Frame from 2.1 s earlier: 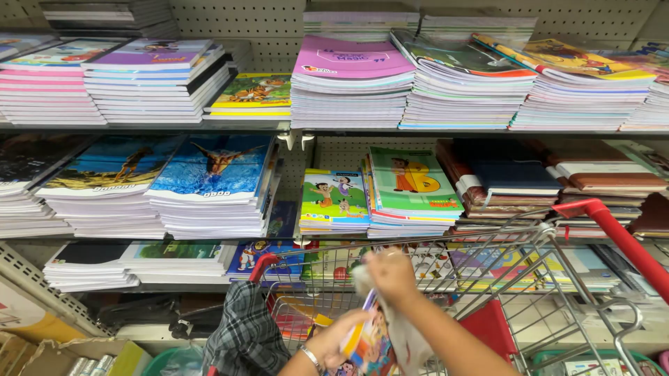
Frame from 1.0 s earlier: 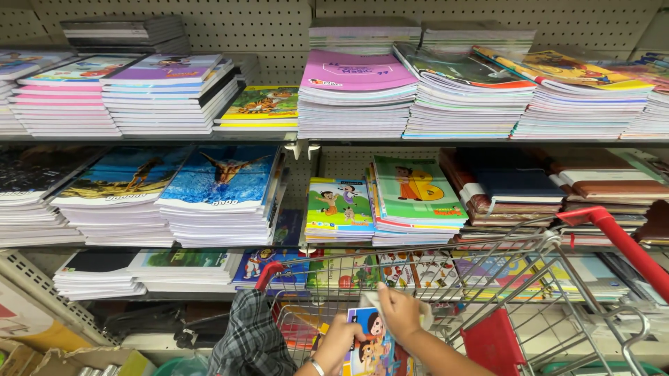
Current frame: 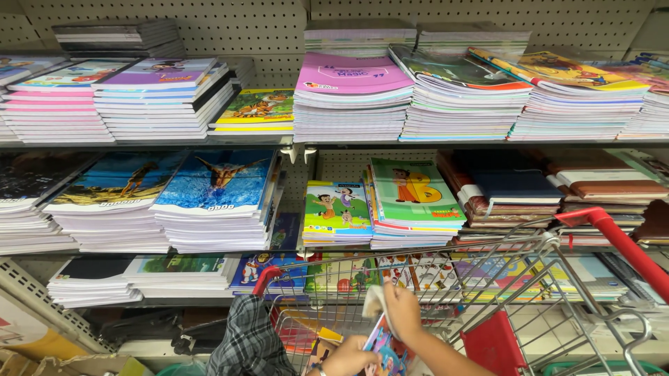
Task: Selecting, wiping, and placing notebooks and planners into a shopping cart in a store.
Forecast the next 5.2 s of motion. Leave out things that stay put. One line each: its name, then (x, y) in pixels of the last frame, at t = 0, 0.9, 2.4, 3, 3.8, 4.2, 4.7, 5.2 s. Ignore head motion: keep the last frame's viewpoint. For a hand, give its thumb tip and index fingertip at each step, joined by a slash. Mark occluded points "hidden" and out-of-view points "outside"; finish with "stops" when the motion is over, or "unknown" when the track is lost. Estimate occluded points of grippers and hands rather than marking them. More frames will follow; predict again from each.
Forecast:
off-white cloth with red print: (376, 306) (367, 340) outside (420, 356) stops
orange and purple notebook with cartoon children at a blue table: (385, 350) (390, 366) (376, 289) (357, 230) (353, 220) (359, 218) stops
brown and purple notebook with dancing cartoon characters: hidden hidden (356, 370) (356, 370) (356, 370) outside outside outside
left hand: (380, 358)/(382, 355) (383, 363)/(390, 345) (324, 297)/(327, 282) (301, 247)/(299, 237) (324, 240)/(300, 232) (354, 360)/(346, 355) outside outside
right hand: (386, 280)/(384, 306) (360, 320)/(376, 329) (391, 360)/(378, 337) (366, 264)/(359, 263) (369, 245)/(361, 263) outside outside outside

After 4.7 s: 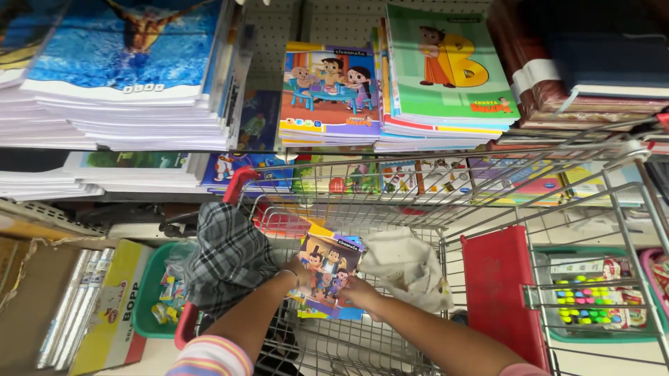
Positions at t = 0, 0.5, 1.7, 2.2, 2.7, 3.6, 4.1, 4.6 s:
off-white cloth with red print: (403, 267) (403, 267) (376, 249) (363, 272) (386, 264) (410, 255) (410, 268) (416, 257)
brown and purple notebook with dancing cartoon characters: (328, 268) (327, 273) (343, 216) (371, 210) (370, 208) (374, 240) (376, 256) (385, 276)
left hand: (314, 275)/(296, 258) (320, 273)/(326, 269) (311, 183)/(372, 176) (300, 182)/(351, 164) (367, 199)/(392, 212) (389, 236)/(386, 227) (395, 240)/(390, 232) (385, 214)/(391, 213)
right hand: (338, 295)/(335, 282) (364, 278)/(357, 274) (347, 192)/(350, 149) (331, 238)/(313, 196) (410, 163)/(404, 133) (369, 216)/(364, 207) (381, 190)/(391, 207) (411, 181)/(410, 202)

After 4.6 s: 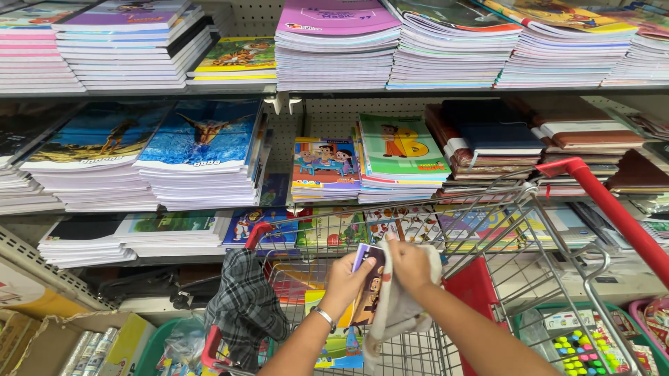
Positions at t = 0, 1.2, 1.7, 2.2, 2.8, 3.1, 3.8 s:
off-white cloth with red print: (402, 301) (413, 312) (427, 305) (424, 302) (441, 298) (410, 291) (355, 256)
brown and purple notebook with dancing cartoon characters: (368, 282) (376, 309) (373, 307) (381, 301) (396, 313) (385, 308) (329, 264)
left hand: (372, 260)/(377, 261) (387, 290)/(389, 291) (385, 289)/(385, 288) (374, 280)/(379, 273) (386, 299)/(385, 301) (373, 287)/(372, 287) (315, 250)/(351, 253)
right hand: (390, 237)/(393, 256) (386, 236)/(393, 256) (385, 248)/(393, 267) (399, 237)/(409, 254) (368, 255)/(386, 268) (371, 276)/(376, 278) (354, 272)/(347, 259)

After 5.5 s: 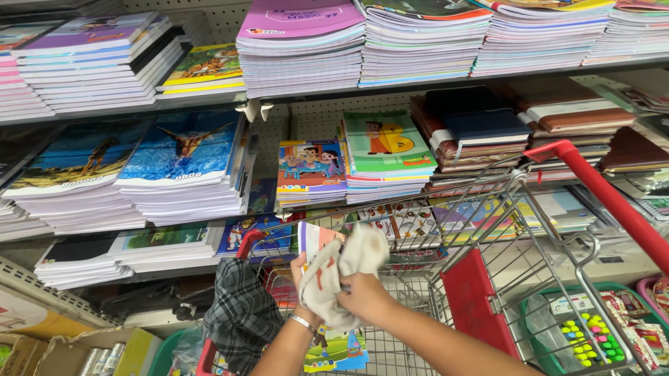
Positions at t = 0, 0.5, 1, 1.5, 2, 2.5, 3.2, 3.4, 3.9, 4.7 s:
off-white cloth with red print: (345, 272) (373, 319) (345, 351) (345, 351) (345, 351) (345, 351) (345, 351) (338, 364) (355, 370) outside
brown and purple notebook with dancing cartoon characters: (318, 249) (354, 259) (363, 257) (323, 173) (324, 169) (318, 162) (314, 179) stops
yellow-green notebook with cartoon boy and girl: (337, 347) (337, 347) (337, 347) (337, 347) (337, 347) (337, 347) (337, 347) (347, 315) (360, 331) (359, 319)
left hand: (301, 254)/(334, 245) (346, 259)/(359, 262) (351, 266)/(342, 238) (283, 205)/(289, 189) (307, 204)/(284, 182) (298, 200)/(283, 187) (336, 276)/(333, 278) (339, 328)/(331, 329) (345, 351)/(337, 347) (362, 334)/(364, 332)
right hand: (340, 295)/(339, 289) (363, 264)/(377, 242) (380, 239)/(371, 229) (342, 205)/(343, 183) (355, 213)/(348, 186) (350, 207)/(344, 182) (352, 327)/(346, 316) (362, 373)/(351, 354) outside/(380, 349) outside/(393, 370)

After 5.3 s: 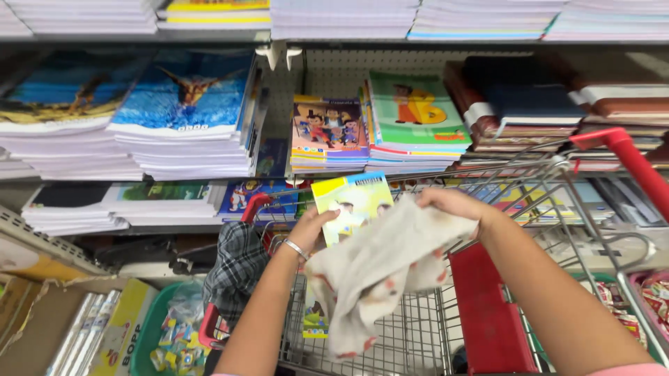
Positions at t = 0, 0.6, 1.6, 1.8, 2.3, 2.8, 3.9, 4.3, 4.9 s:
off-white cloth with red print: (382, 261) (471, 222) (381, 292) (349, 266) (382, 280) (370, 270) (384, 280) (390, 276) (395, 276)
yellow-green notebook with cartoon boy and girl: (353, 209) (311, 180) (341, 231) (357, 221) (354, 232) (343, 237) (343, 247) (344, 234) (344, 227)
left hand: (339, 216)/(345, 212) (273, 185)/(303, 172) (304, 216)/(358, 203) (301, 215)/(343, 221) (341, 222)/(367, 220) (322, 213)/(354, 208) (338, 219)/(361, 213) (333, 210)/(360, 210) (316, 207)/(340, 206)
right hand: (419, 205)/(410, 216) (580, 151)/(536, 147) (369, 223)/(382, 207) (344, 265)/(352, 236) (407, 196)/(402, 198) (374, 268)/(369, 264) (377, 211)/(386, 193) (391, 202)/(394, 200) (380, 270)/(371, 252)

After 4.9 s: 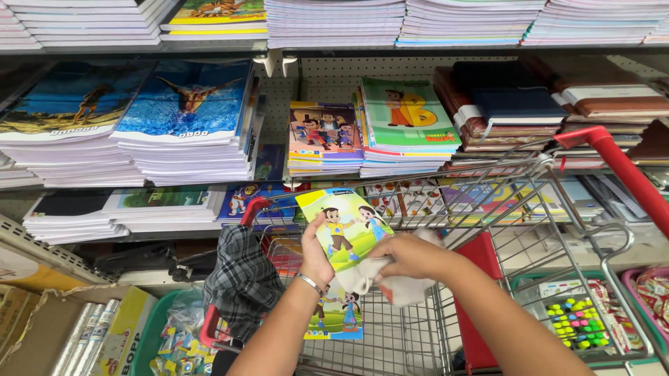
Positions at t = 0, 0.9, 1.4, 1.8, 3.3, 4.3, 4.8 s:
off-white cloth with red print: (395, 277) (408, 298) (382, 281) (362, 309) hidden (376, 315) (370, 317)
yellow-green notebook with cartoon boy and girl: (345, 230) (366, 260) (339, 233) (332, 221) (314, 148) stops
yellow-green notebook with cartoon boy and girl: (334, 313) (334, 313) (334, 313) (334, 313) hidden (330, 303) (327, 283)
left hand: (316, 212)/(340, 211) (369, 245)/(389, 243) (327, 221)/(329, 219) (314, 214)/(315, 210) (289, 179)/(250, 162) (322, 295)/(315, 300) (322, 280)/(326, 286)
right hand: (381, 272)/(372, 255) (397, 207)/(396, 189) (387, 233)/(381, 238) (366, 243)/(358, 235) (333, 189)/(330, 211) (344, 314)/(350, 315) (368, 295)/(369, 292)

